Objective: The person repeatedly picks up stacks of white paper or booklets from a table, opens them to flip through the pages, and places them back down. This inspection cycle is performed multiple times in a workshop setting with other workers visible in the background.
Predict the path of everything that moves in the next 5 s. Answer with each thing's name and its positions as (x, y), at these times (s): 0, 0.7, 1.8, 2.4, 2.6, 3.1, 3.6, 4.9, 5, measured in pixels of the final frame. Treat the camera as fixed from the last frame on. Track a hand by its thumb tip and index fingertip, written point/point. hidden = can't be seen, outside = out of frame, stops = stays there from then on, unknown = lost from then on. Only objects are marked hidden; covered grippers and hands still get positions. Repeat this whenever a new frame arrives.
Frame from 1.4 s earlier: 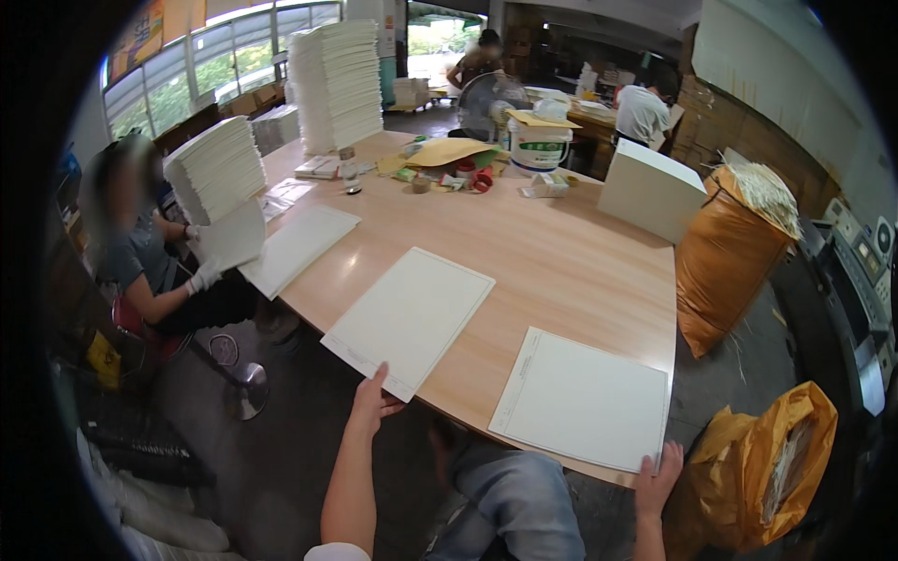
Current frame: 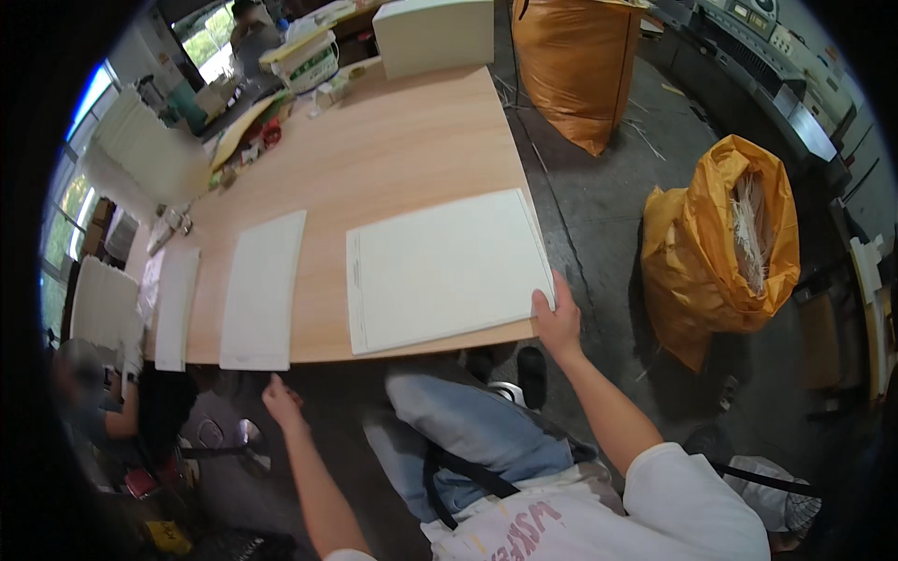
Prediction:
thin stack of white printed sheets: (446, 272) (450, 270) (460, 277) (481, 289) (476, 294) (490, 295) (477, 288) (518, 210) (560, 200)
left hand: (277, 372)/(282, 377) (363, 338)/(350, 331) (372, 338)/(359, 342) (259, 144)/(223, 118) (264, 251)/(244, 233) (343, 301)/(316, 280) (310, 238)/(305, 236) (418, 243)/(411, 235) (460, 226)/(452, 213)
right hand: (539, 292)/(554, 269) (535, 298)/(548, 282) (545, 327)/(556, 317) (559, 319)/(553, 315) (558, 334)/(555, 327) (573, 331)/(567, 325) (568, 315)/(566, 308) (593, 283)/(589, 284) (624, 294)/(617, 291)

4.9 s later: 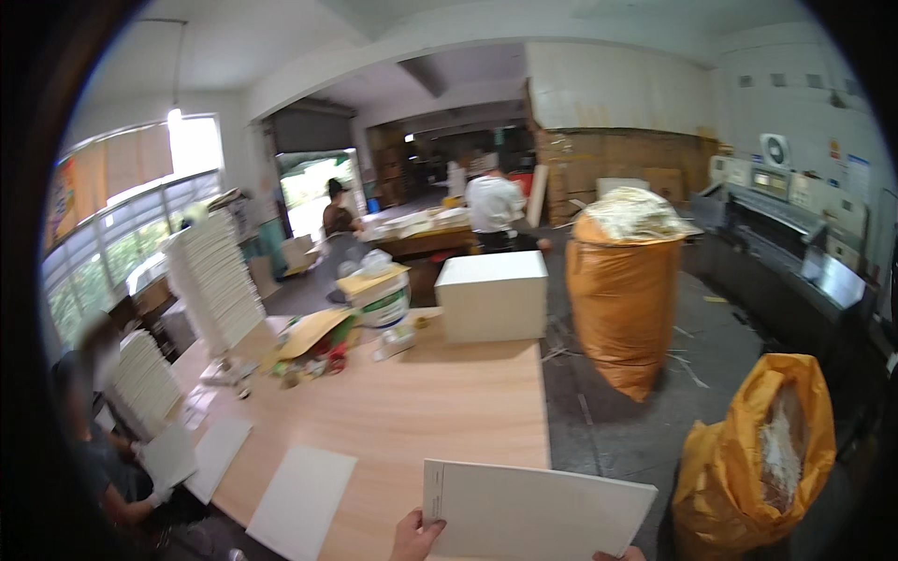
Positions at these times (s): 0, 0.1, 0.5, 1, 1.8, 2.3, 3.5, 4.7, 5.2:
thin stack of white printed sheets: (533, 513) (568, 509) outside (712, 484) (511, 255) (490, 289) hidden hidden hidden
left hand: (443, 526)/(439, 514) (479, 527)/(476, 510) outside (638, 499)/(642, 495) (447, 276)/(442, 270) (425, 312)/(420, 311) (424, 300)/(434, 301) (484, 343)/(485, 350) (483, 353)/(482, 361)
right hand: outside/(593, 560) outside outside (744, 549)/(741, 545) (559, 261)/(553, 271) (531, 281)/(530, 289) (541, 263)/(529, 273) (478, 295)/(476, 313) (487, 298)/(483, 316)

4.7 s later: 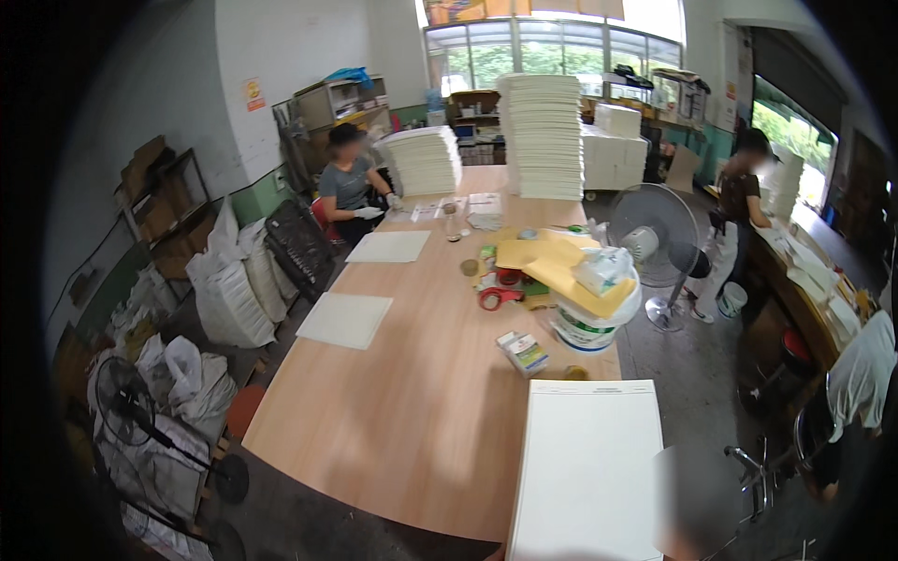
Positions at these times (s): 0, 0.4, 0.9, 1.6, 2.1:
thick block of white paper sheets: (589, 474) (541, 474) (379, 456) (272, 407) (282, 397)
left hand: (453, 461)/(471, 465) (428, 456)/(445, 460) (315, 438)/(331, 441) (246, 407)/(257, 408) (276, 382)/(288, 379)
right hand: (601, 448)/(571, 451) (586, 465)/(560, 463) (433, 476)/(419, 470) (321, 424)/(321, 423) (322, 477)/(311, 465)

